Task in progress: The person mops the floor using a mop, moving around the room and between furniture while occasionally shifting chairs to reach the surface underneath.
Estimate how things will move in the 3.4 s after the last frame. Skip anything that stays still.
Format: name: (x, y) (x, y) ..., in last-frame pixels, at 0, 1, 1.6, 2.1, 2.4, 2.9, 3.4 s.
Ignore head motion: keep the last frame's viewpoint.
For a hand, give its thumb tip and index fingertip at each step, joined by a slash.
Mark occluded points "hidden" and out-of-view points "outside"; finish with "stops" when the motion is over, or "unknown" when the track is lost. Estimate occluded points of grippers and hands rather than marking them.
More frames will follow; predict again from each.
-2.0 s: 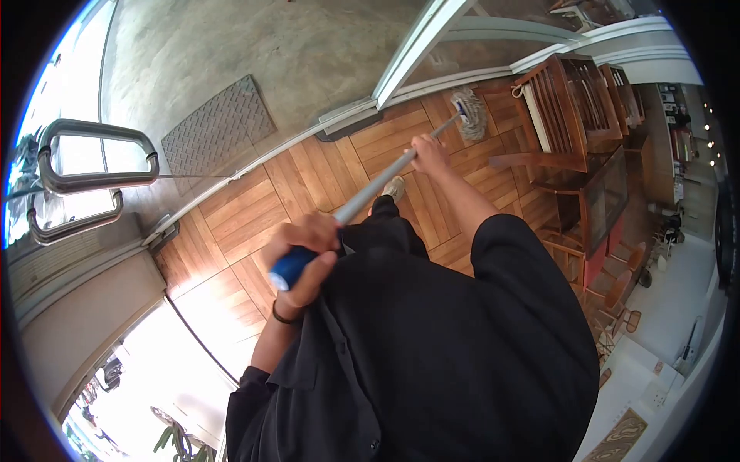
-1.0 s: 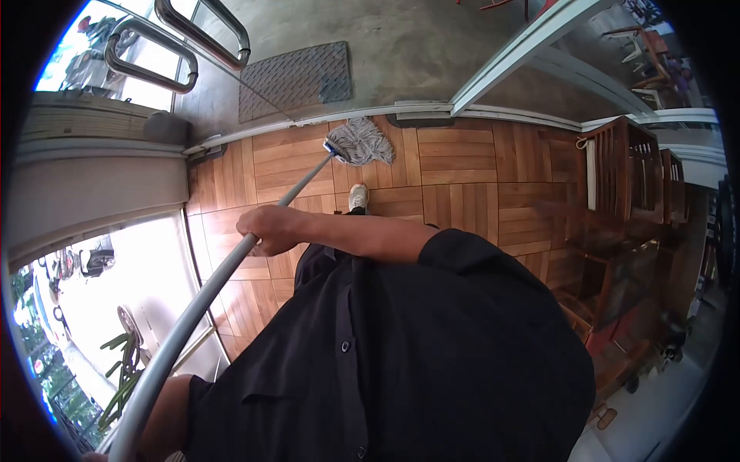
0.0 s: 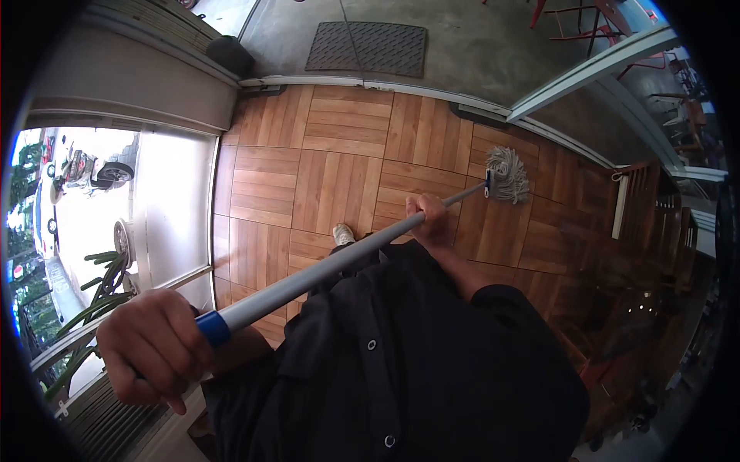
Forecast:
string mop with grey handle and blue grip: (393, 231) (206, 284) (482, 333) (452, 359) (308, 379) (245, 420) (380, 450)
left hand: (191, 412)/(153, 382) outside outside outside outside outside outside
right hand: (409, 199)/(422, 213) (223, 261)/(231, 255) (452, 266)/(467, 266) (463, 278)/(472, 287) (325, 295)/(338, 298) (248, 364)/(256, 360) (366, 388)/(371, 382)

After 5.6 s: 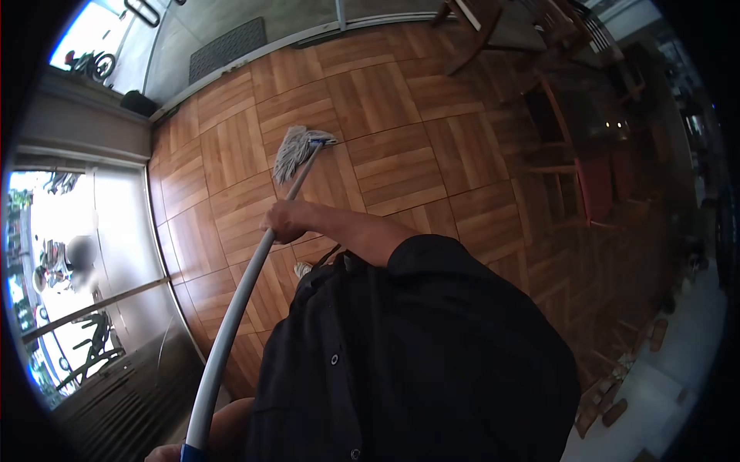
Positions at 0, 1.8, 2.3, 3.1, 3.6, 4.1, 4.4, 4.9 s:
string mop with grey handle and blue grip: (264, 247) (247, 422) (416, 402) (606, 341) (634, 322) (647, 329) (656, 325) (670, 296)
right hand: (287, 230)/(290, 226) (251, 373)/(252, 368) (382, 345)/(383, 337) (559, 311)/(562, 311) (604, 307)/(600, 314) (626, 318)/(623, 322) (634, 317)/(633, 320) (648, 297)/(648, 302)

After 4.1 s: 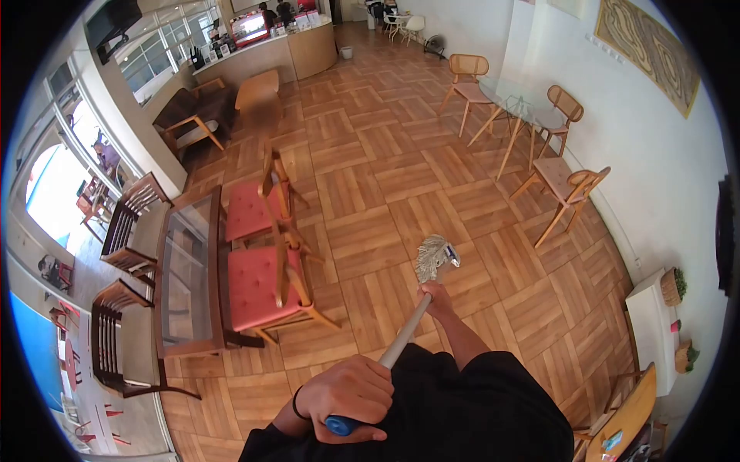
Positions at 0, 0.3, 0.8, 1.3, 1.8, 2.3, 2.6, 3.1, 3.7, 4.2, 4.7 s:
string mop with grey handle and blue grip: (417, 313) (427, 215) (379, 140) (325, 106) (320, 73) (292, 64) (274, 48) (249, 47) (225, 53) (193, 70) (188, 84)
left hand: (388, 430)/(355, 417) (415, 226)/(390, 222) (329, 101)/(321, 101) (272, 61)/(269, 69) (284, 34)/(283, 38) (265, 37)/(265, 39) (252, 25)/(253, 27) (225, 17)/(226, 20) (206, 31)/(207, 34) (196, 51)/(197, 53) (190, 58)/(191, 60)
right hand: (418, 290)/(425, 296) (426, 229)/(432, 232) (399, 171)/(406, 172) (357, 146)/(364, 145) (348, 112)/(351, 112) (315, 90)/(319, 93) (293, 72)/(297, 74) (271, 74)/(275, 75) (233, 71)/(233, 72) (195, 84)/(196, 84) (191, 102)/(192, 101)

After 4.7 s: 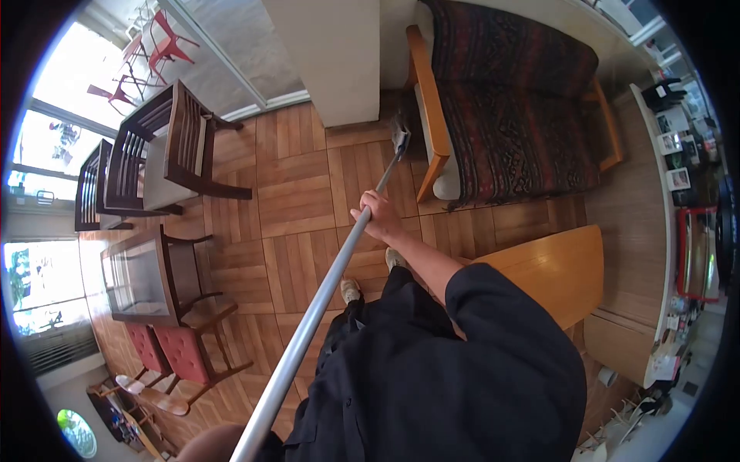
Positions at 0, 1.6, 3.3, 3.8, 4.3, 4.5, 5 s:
string mop with grey handle and blue grip: (354, 237) hidden (354, 404) (343, 354) (333, 297) (334, 204) (184, 239)

